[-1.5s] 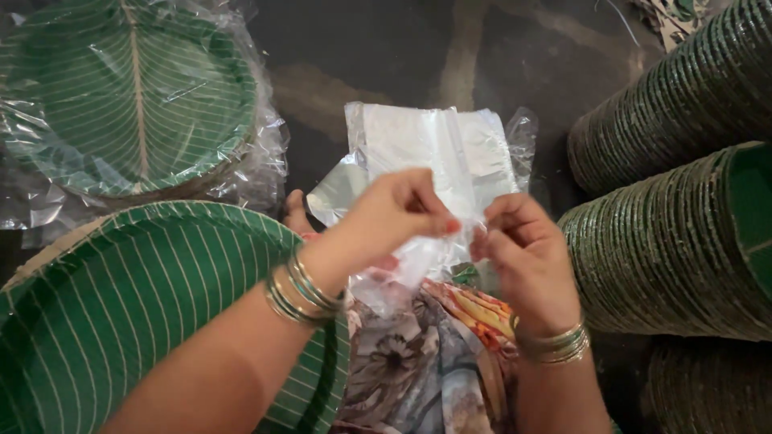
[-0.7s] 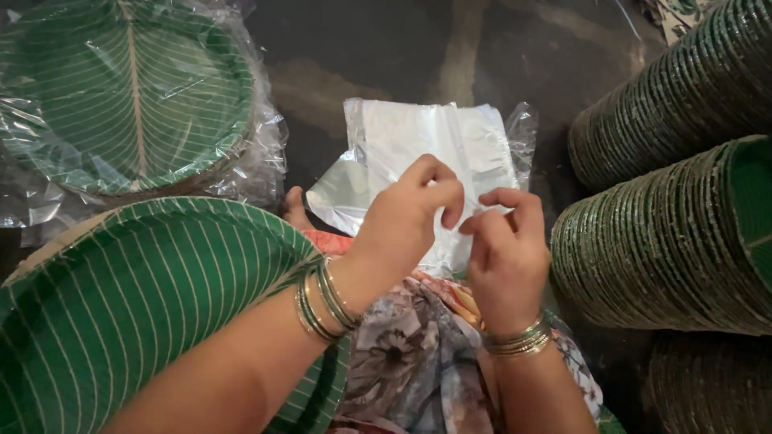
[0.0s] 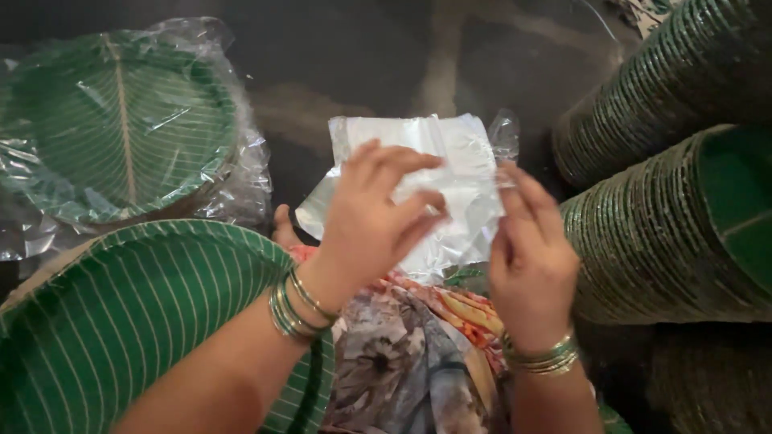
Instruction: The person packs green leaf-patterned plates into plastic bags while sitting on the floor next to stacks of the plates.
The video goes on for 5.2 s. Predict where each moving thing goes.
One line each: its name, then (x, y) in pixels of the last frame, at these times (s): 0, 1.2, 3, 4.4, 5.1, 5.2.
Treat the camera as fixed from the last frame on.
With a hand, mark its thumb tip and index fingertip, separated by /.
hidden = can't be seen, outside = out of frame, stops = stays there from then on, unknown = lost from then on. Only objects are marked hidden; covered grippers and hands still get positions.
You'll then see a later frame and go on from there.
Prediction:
clear plastic bag: (452, 235) (183, 335) (123, 169) stops
bunch of green leaf-patterned plates: (163, 347) (161, 398) (88, 213) stops
small bunch of green leaf-patterned plates: hidden hidden hidden (751, 206) (724, 197) (724, 194)
left hand: (441, 217)/(436, 202) (32, 262)/(88, 218) (260, 230)/(249, 200) (373, 284)/(386, 252) (374, 288)/(391, 259) (373, 287)/(389, 260)
right hand: (512, 220)/(505, 176) (326, 255)/(287, 217) (598, 372)/(591, 352) (697, 236)/(718, 222) (728, 224)/(759, 213) (731, 222)/(761, 211)

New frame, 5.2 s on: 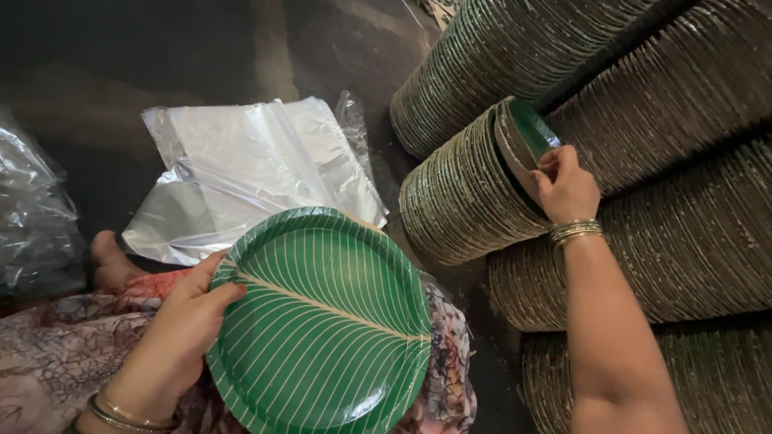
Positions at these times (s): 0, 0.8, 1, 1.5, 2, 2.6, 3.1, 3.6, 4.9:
bunch of green leaf-patterned plates: (318, 321) (286, 351) (302, 319) (323, 361) (319, 365) (311, 366) (313, 369) (306, 342) outside
small bunch of green leaf-patterned plates: (528, 151) (337, 275) (334, 307) (358, 354) (364, 369) (354, 369) (349, 366) hidden hidden
left hand: (244, 289)/(259, 256) (242, 268)/(248, 232) (231, 329)/(267, 247) outside/(324, 333) outside/(317, 333) outside/(311, 328) outside/(316, 332) (287, 413)/(251, 305) (254, 162)/(266, 147)
right hand: (535, 172)/(550, 160) (345, 403)/(331, 386) (335, 420)/(331, 389) (383, 321)/(398, 302) (404, 331)/(428, 338) (405, 328)/(377, 295) (395, 328)/(371, 320) (336, 314)/(336, 292) (281, 251)/(312, 249)

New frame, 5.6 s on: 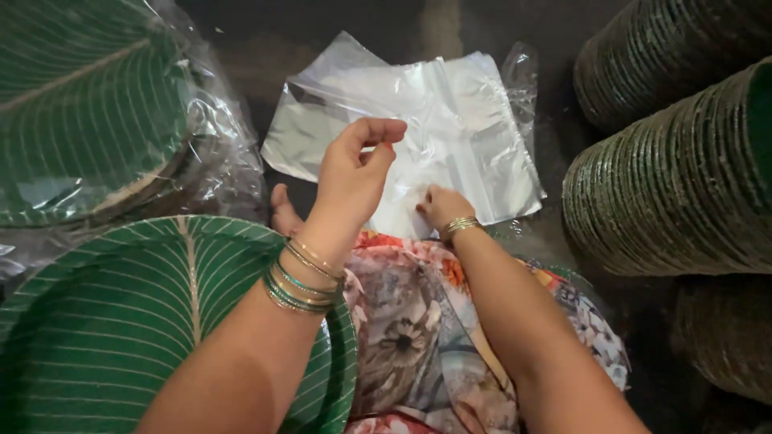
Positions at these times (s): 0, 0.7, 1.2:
clear plastic bag: (374, 139) (447, 227) (426, 243)
left hand: (387, 147)/(399, 129) (443, 184)/(455, 172) (466, 199)/(432, 211)
right hand: (416, 211)/(433, 197) (474, 217)/(488, 181) (490, 184)/(497, 208)

